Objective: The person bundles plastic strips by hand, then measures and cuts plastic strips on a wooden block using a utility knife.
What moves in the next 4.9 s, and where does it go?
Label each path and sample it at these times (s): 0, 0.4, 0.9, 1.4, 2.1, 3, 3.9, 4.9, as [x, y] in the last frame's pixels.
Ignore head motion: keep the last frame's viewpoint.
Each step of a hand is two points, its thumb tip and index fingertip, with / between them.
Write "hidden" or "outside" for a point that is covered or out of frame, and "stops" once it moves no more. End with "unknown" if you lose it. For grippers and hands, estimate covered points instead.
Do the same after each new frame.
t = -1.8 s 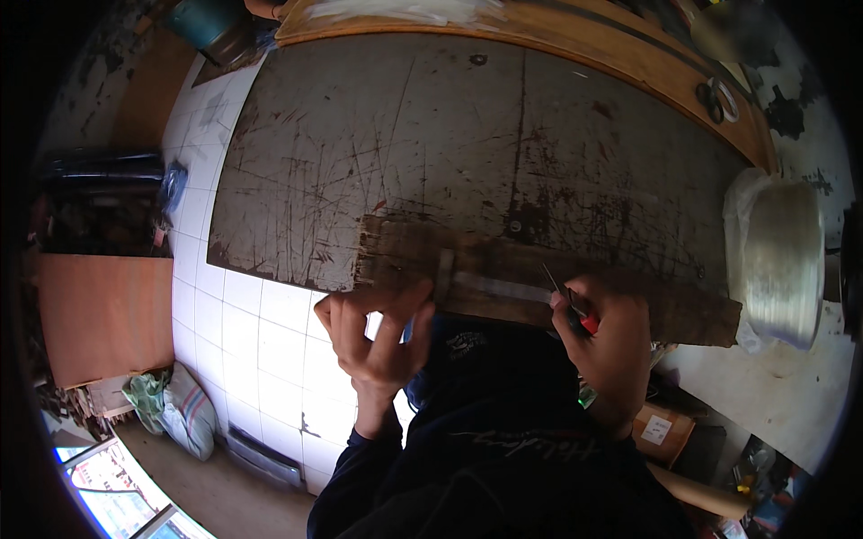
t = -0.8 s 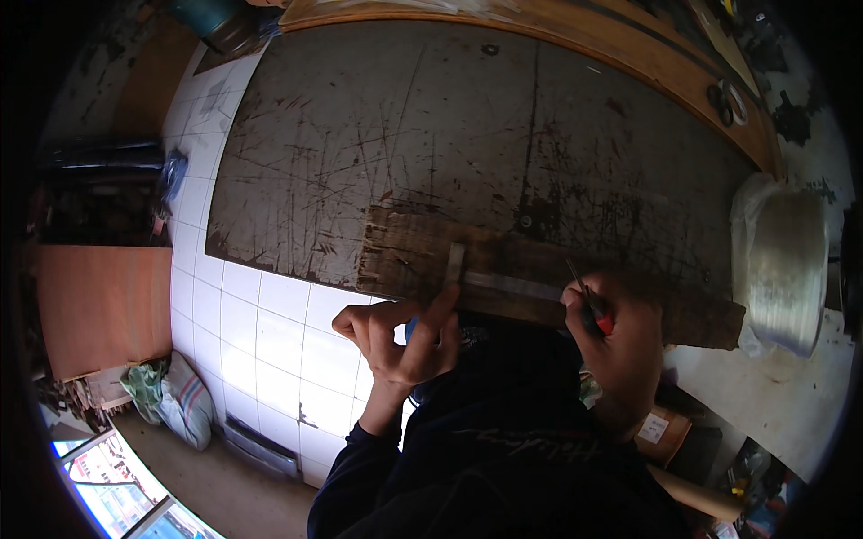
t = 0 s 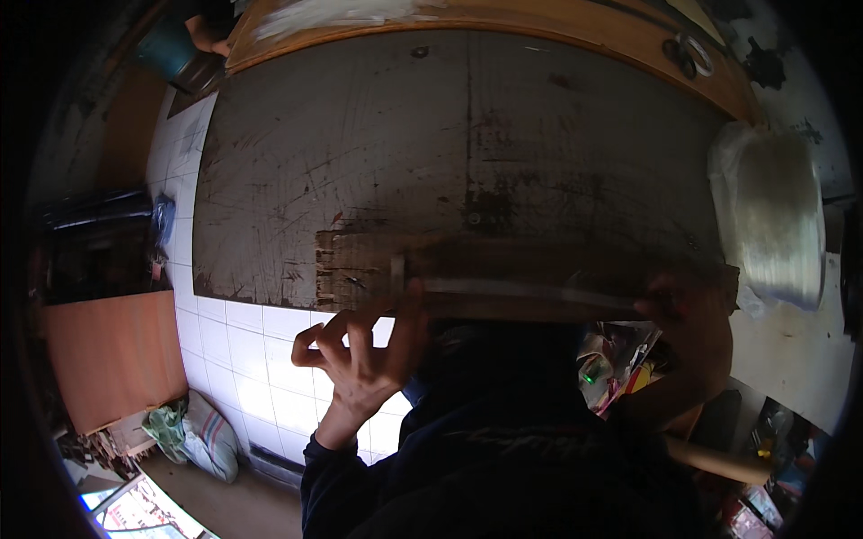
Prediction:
red utility knife: [670, 298] [725, 288] [719, 291] [732, 293] [635, 343] [627, 350] [713, 269] [688, 198]
bundle of clear plastic strips: [506, 290] [535, 293] [540, 291] [518, 294] [516, 295] [534, 301] [499, 293] [539, 137]
bundle of clear plastic strips: hidden [436, 175] [436, 175] [436, 175] [436, 175] [436, 175] [436, 175] [482, 101]
left hand: [400, 310]/[411, 287] [388, 303]/[390, 285] [412, 300]/[403, 284] [612, 322]/[633, 302] [606, 321]/[636, 305] [631, 311]/[624, 314] [612, 295]/[621, 269] [179, 74]/[189, 50]
right hand: [641, 300]/[658, 281] [696, 300]/[710, 293] [696, 300]/[709, 289] [708, 294]/[727, 275] [633, 354]/[640, 340] [626, 351]/[630, 350] [698, 264]/[714, 254] [601, 175]/[604, 167]

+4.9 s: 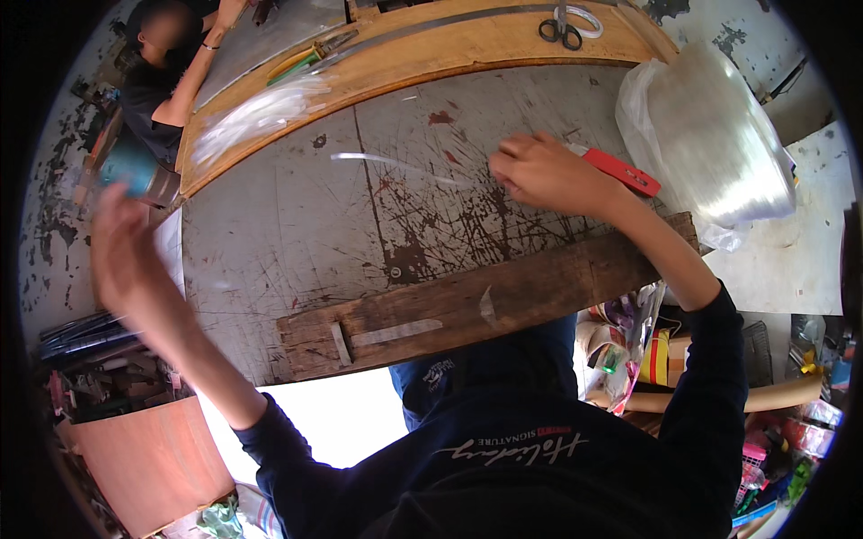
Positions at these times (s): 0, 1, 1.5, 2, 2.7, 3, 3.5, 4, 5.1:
bundle of clear plastic strips: [438, 177] [245, 72] hidden hidden hidden hidden hidden hidden hidden
bundle of clear plastic strips: [384, 162] [250, 73] hidden hidden hidden hidden hidden hidden hidden
bundle of clear plastic strips: hidden hidden hidden hidden [758, 257] [590, 378] [490, 365] [373, 362] [385, 342]
left hand: [135, 238]/[135, 217] [203, 107]/[201, 91] [83, 196]/[76, 181] unknown
right hand: [509, 185]/[508, 177] [285, 50]/[281, 49] [550, 242]/[541, 214] [717, 239]/[727, 240] [755, 278]/[737, 276] [739, 312]/[697, 315] [735, 235]/[757, 228] [496, 392]/[459, 352] [415, 338]/[423, 330]

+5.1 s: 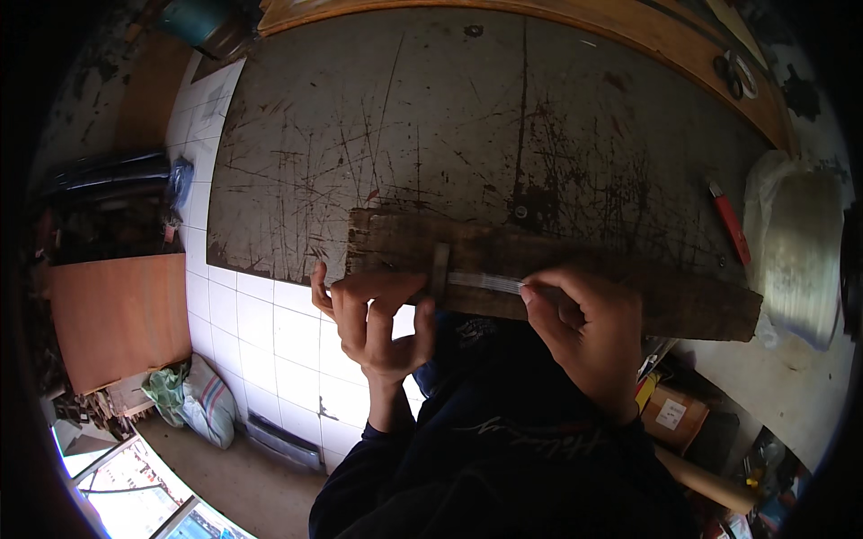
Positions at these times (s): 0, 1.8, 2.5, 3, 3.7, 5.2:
bundle of clear plastic strips: [488, 283] [493, 284] [479, 289] [480, 285] [518, 296] [557, 296]
left hand: [419, 294]/[409, 287] [486, 325]/[484, 306] [411, 316]/[434, 302] [422, 309]/[438, 300] [445, 304]/[445, 286] [653, 348]/[675, 323]
right hand: [528, 294]/[539, 288] [536, 293]/[547, 295] [514, 301]/[513, 298] [512, 297]/[519, 297] [566, 311]/[585, 314] [707, 316]/[714, 325]

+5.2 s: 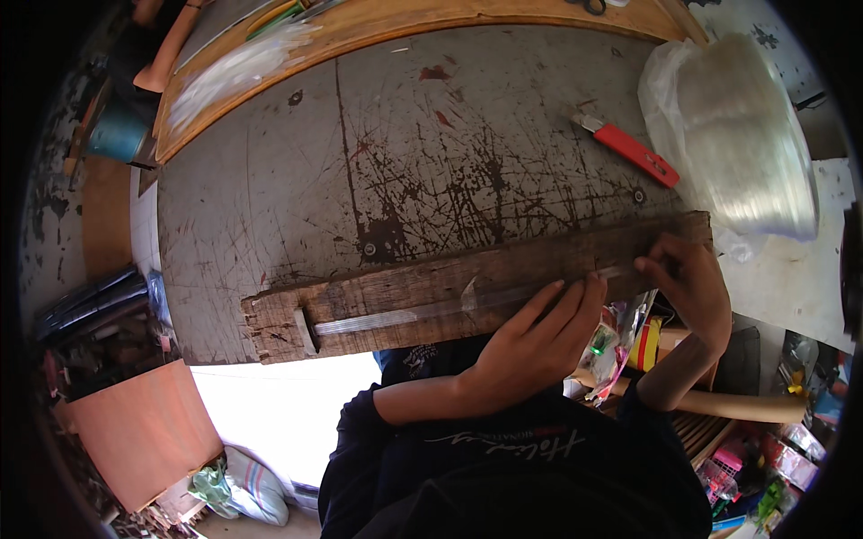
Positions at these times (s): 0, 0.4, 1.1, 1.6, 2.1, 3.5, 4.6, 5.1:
red utility knife: [630, 150] [615, 140] [610, 335] [601, 336] [598, 344] [632, 304] [611, 307] [608, 306]
bundle of clear plastic strips: [452, 307] [447, 308] [443, 310] [440, 310] [432, 321] [423, 310] [453, 219] [414, 181]
left hand: [579, 323]/[594, 288] [576, 312]/[594, 285] [554, 310]/[581, 279] [564, 314]/[577, 284] [571, 301]/[579, 287] [540, 268]/[550, 254] [414, 242]/[414, 228] [453, 222]/[456, 210]
right hand: [641, 261]/[656, 267] [629, 152]/[637, 124] [598, 355]/[615, 339] [588, 357]/[607, 346] [578, 363]/[605, 360] [600, 327]/[611, 326] [580, 335]/[588, 329] [578, 333]/[587, 327]

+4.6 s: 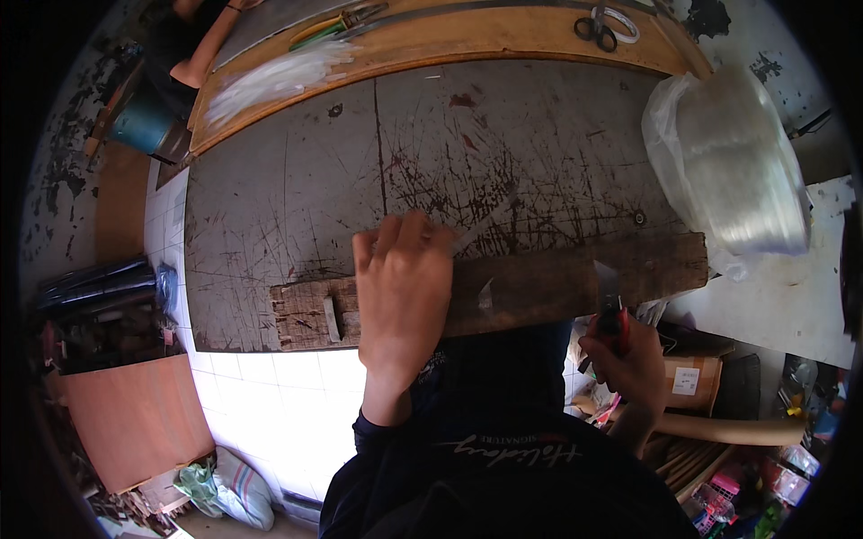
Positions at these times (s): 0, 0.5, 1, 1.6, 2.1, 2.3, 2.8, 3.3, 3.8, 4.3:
red utility knife: [614, 318] [611, 318] [581, 318] [412, 323] [409, 300] [410, 300] [407, 299] [405, 299] [396, 304] [604, 280]
bundle of clear plastic strips: [475, 232] [443, 195] [425, 180] stops
bundle of clear plastic strips: hidden hidden [541, 341] [381, 344] [374, 315] [379, 314] [376, 315] [377, 315] [375, 318] [447, 310]
left hand: [441, 246]/[442, 234] [477, 231]/[480, 221] [522, 343]/[525, 323] [329, 335]/[321, 333] [352, 335]/[343, 329] [352, 335]/[343, 330] [350, 334]/[342, 331] [352, 335]/[343, 332] [347, 342]/[350, 329] [340, 332]/[357, 330]
right hand: [584, 344]/[592, 339] [582, 342]/[591, 338] [540, 352]/[553, 340] [397, 341]/[410, 320] [394, 317]/[405, 296] [397, 318]/[409, 297] [394, 320]/[404, 297] [398, 321]/[409, 303] [395, 322]/[407, 303] [581, 307]/[593, 270]

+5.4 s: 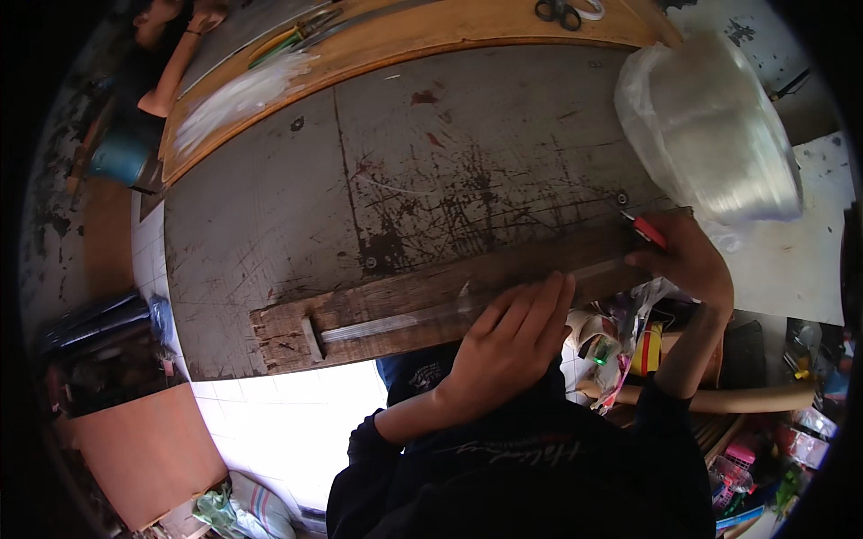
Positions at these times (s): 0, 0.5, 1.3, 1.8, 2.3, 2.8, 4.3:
red utility knife: [647, 230] [649, 303] [593, 337] [590, 346] [592, 327] [639, 300] [722, 266]
bundle of clear plastic strips: [438, 313] [440, 314] [438, 317] [444, 322] [437, 320] [441, 309] [426, 195]
left hand: [549, 325]/[555, 281] [557, 313]/[573, 284] [563, 310]/[574, 282] [570, 289]/[561, 291] [569, 284]/[566, 274] [578, 278]/[572, 268] [495, 325]/[491, 277]
right hand: [634, 260]/[642, 227] [632, 317]/[648, 291] [575, 359]/[598, 342] [568, 362]/[595, 357] [574, 348]/[598, 341] [600, 314]/[615, 290] [710, 248]/[706, 252]

